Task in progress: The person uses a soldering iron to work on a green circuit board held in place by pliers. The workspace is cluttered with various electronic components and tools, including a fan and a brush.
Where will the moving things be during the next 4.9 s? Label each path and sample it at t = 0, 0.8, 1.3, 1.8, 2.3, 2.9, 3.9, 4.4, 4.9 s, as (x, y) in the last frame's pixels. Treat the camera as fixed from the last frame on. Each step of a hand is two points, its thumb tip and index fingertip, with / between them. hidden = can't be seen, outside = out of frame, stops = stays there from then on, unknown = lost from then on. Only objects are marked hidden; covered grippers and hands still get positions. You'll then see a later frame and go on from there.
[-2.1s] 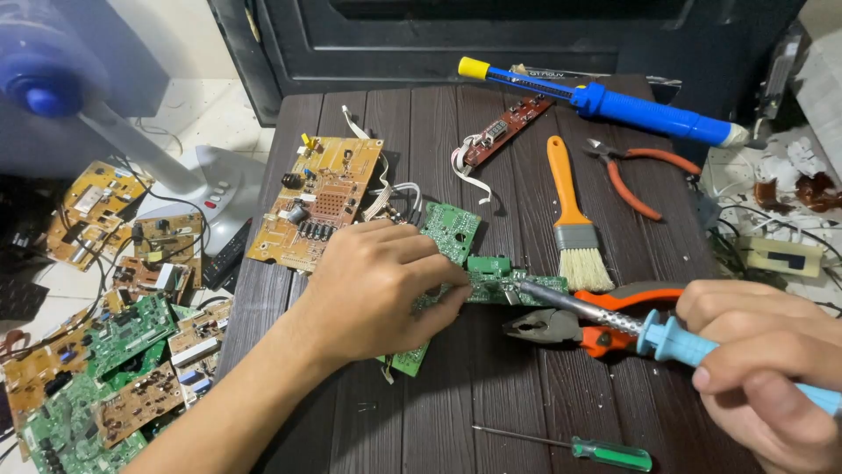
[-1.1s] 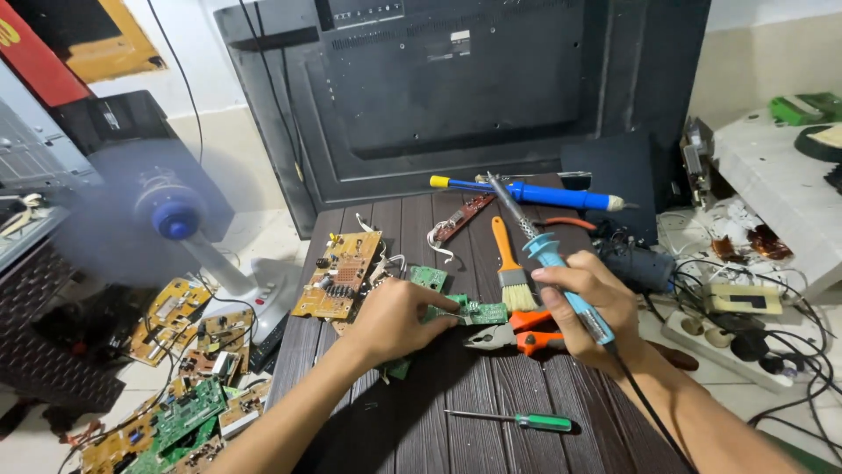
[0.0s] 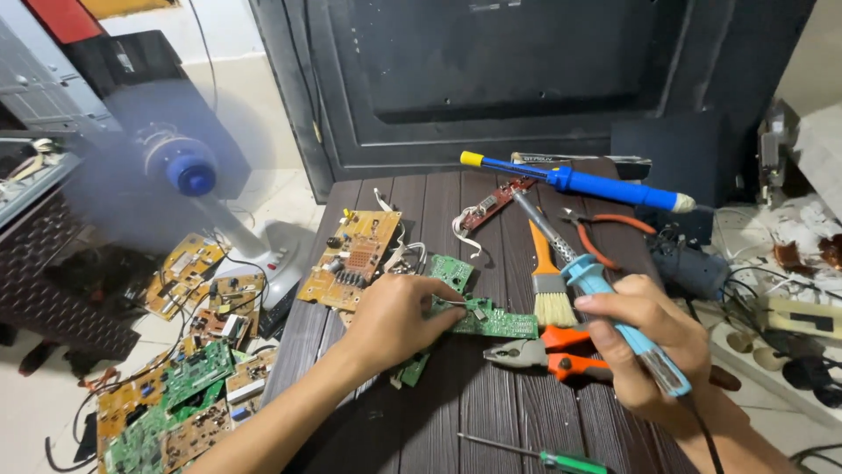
light blue soldering iron: (585, 274) (589, 271) (584, 272) (583, 270) (575, 218) (504, 216) (543, 220) (536, 224) (528, 228)
thin solder wire: (453, 304) hidden hidden (365, 446) hidden hidden hidden (447, 335) (457, 333)
left hand: (465, 314)/(459, 305) (363, 272)/(359, 315) (353, 418)/(354, 402) (389, 413)/(393, 416) (482, 281)/(486, 276) (476, 288)/(451, 262) (467, 291)/(454, 284) (454, 297)/(471, 292) (461, 314)/(472, 315)
right hand: (601, 325)/(582, 300) (604, 314)/(593, 299) (585, 317)/(579, 298) (591, 322)/(579, 299) (554, 270)/(563, 250) (485, 285)/(501, 252) (513, 287)/(541, 263) (505, 282)/(533, 261) (497, 282)/(524, 265)

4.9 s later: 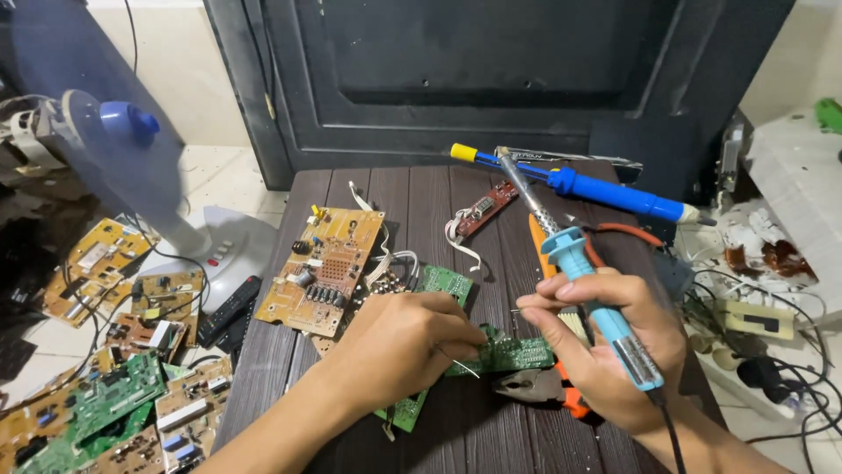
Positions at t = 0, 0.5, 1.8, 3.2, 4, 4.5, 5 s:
light blue soldering iron: (567, 250) (559, 253) (558, 269) (577, 341) (642, 411) (627, 406) (622, 406)
thin solder wire: (466, 369) (462, 364) (449, 349) (457, 336) (459, 350) stops
left hand: (471, 345)/(482, 345) (469, 345)/(472, 340) (470, 339)/(482, 326) (448, 326)/(465, 329) (474, 347)/(472, 345) stops
right hand: (525, 313)/(566, 297) (525, 316)/(558, 298) (566, 317)/(569, 306) (644, 334)/(619, 364) (739, 442)/(694, 456) (699, 415)/(680, 450) (714, 437)/(673, 447)

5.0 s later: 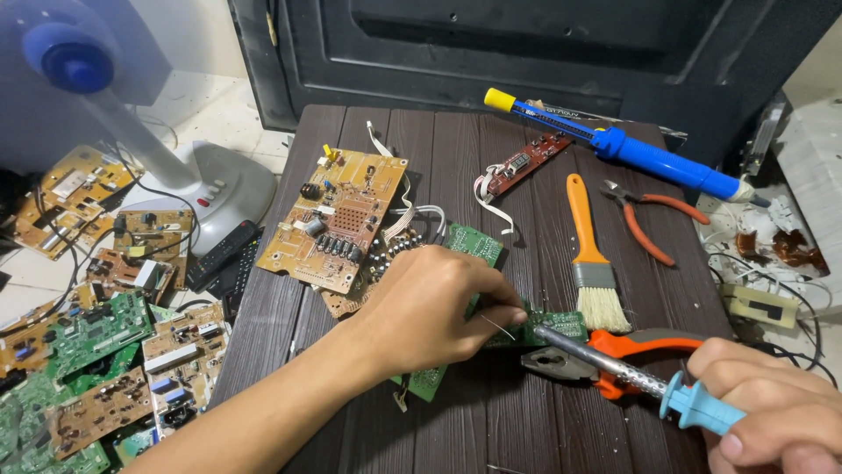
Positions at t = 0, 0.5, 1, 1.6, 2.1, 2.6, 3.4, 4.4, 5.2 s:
light blue soldering iron: (685, 400) (684, 400) (694, 402) (704, 402) (710, 402) (720, 401) (719, 403) (702, 411) (691, 409)
thin solder wire: (497, 327) (499, 329) (498, 328) (498, 334) (493, 398) (544, 320) hidden hidden hidden
left hand: (518, 317)/(514, 312) (516, 318)/(512, 312) (513, 315)/(510, 313) (520, 317)/(514, 316) (497, 391)/(501, 388) (495, 375)/(526, 336) (501, 325)/(505, 328) (487, 302)/(512, 323) (494, 308)/(509, 323)
right hand: (814, 451)/(739, 450) (811, 457)/(737, 454) (800, 451)/(731, 460) (812, 445)/(758, 450) (790, 428)/(763, 451) outside/(766, 452) (739, 422)/(774, 450) (740, 426)/(758, 462) (788, 452)/(745, 463)

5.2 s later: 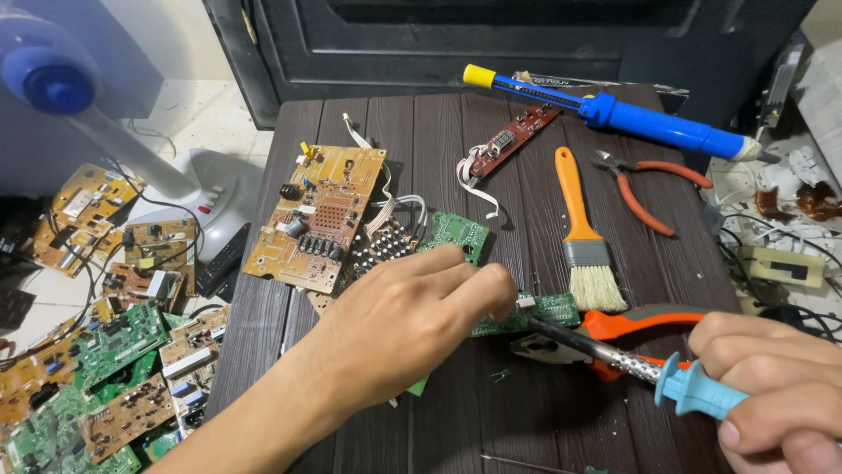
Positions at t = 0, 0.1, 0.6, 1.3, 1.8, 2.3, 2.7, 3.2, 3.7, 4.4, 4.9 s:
light blue soldering iron: (679, 383) (678, 383) (676, 382) (674, 380) (676, 380) (675, 379) (677, 379) (690, 380) (704, 370) (716, 366) (725, 364)
left hand: (469, 293)/(482, 308) (469, 293)/(482, 308) (468, 298)/(482, 307) (470, 304)/(483, 304) (471, 304)/(484, 303) (471, 302)/(483, 304) (468, 297)/(483, 302) (452, 247)/(464, 236) (412, 224)/(442, 206) (505, 310)/(526, 297) (489, 319)/(491, 310)
right hand: (778, 424)/(738, 436) (753, 415)/(738, 432) (788, 423)/(732, 432) (782, 418)/(731, 431) (762, 414)/(734, 431) (775, 418)/(729, 432) (735, 407)/(734, 430) (715, 416)/(754, 430) (836, 431)/(749, 423) outside/(754, 412) outside/(769, 414)

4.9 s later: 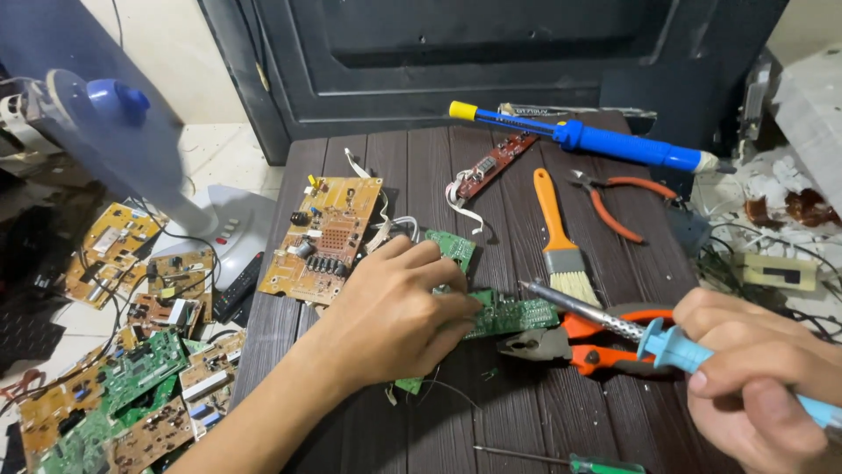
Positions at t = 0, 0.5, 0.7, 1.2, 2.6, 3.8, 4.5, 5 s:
light blue soldering iron: (662, 344) (659, 343) (660, 345) (666, 341) (636, 372) (629, 369) stops
tiny green component with wire leads: (488, 374) hidden hidden hidden (499, 307) stops
left hand: (472, 321)/(473, 313) (493, 378)/(473, 369) (495, 386)/(501, 380) (490, 392)/(499, 394) (489, 315)/(491, 313) stops
right hand: (761, 383)/(703, 386) (758, 385)/(699, 385) (755, 388)/(695, 385) (765, 380)/(702, 380) (712, 404)/(675, 420) (707, 403)/(663, 414) (693, 396)/(663, 412) (707, 403)/(662, 414)

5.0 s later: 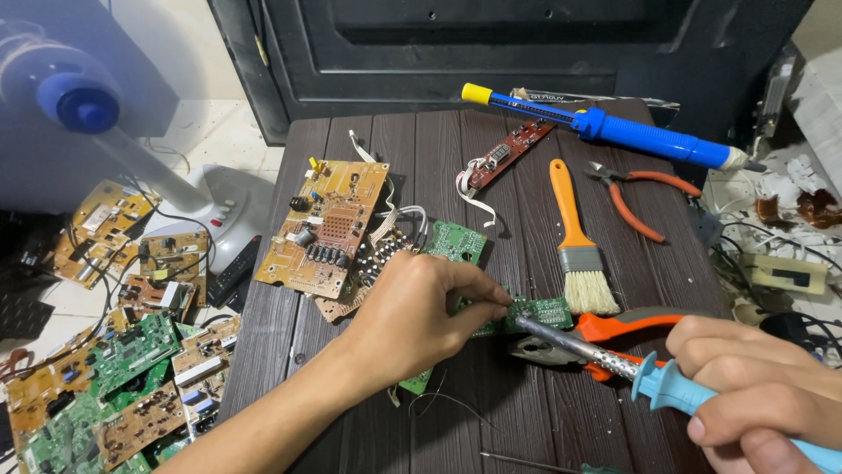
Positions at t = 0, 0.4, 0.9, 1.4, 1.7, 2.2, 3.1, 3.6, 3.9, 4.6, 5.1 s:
right hand: (753, 427)/(695, 433) (745, 423)/(691, 434) (730, 412)/(694, 432) (740, 418)/(690, 429) (728, 408)/(690, 429) (735, 414)/(691, 430) (770, 437)/(706, 435) (754, 430)/(699, 429) (750, 432)/(697, 431) (769, 434)/(710, 433) (772, 427)/(714, 428)

